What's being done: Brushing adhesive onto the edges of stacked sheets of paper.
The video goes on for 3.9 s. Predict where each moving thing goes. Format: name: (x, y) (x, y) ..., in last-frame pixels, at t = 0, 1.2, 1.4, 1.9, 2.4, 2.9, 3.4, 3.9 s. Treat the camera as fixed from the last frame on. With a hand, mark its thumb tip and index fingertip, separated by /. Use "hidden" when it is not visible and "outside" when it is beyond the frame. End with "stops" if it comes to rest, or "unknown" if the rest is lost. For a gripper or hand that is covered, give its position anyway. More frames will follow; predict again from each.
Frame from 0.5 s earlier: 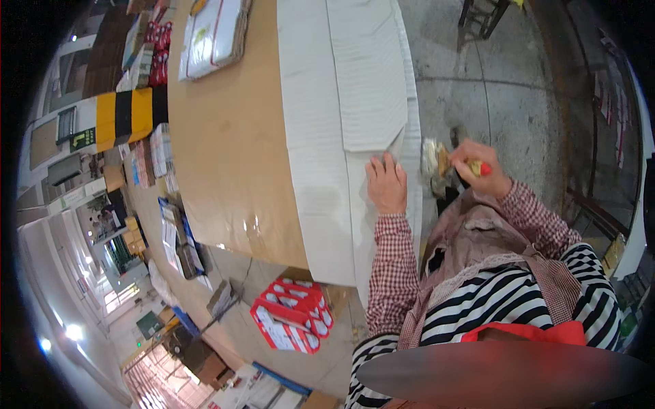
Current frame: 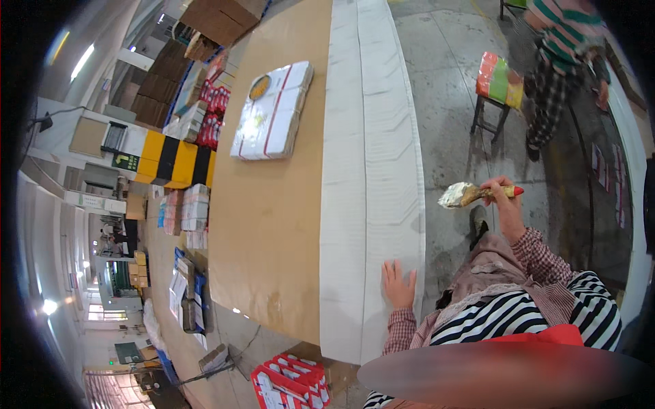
glue brush with red-tipped wooden handle: (476, 193) (412, 8) outside outside outside stops
left hand: (415, 272)/(396, 261) (367, 112)/(352, 115) (357, 101)/(343, 109) (382, 73)/(374, 84) (403, 63)/(394, 69) (411, 67)/(403, 74) (456, 95)/(456, 106) (459, 101)/(461, 114)
right hand: (492, 184)/(489, 188) outside/(420, 1) outside outside outside outside stops

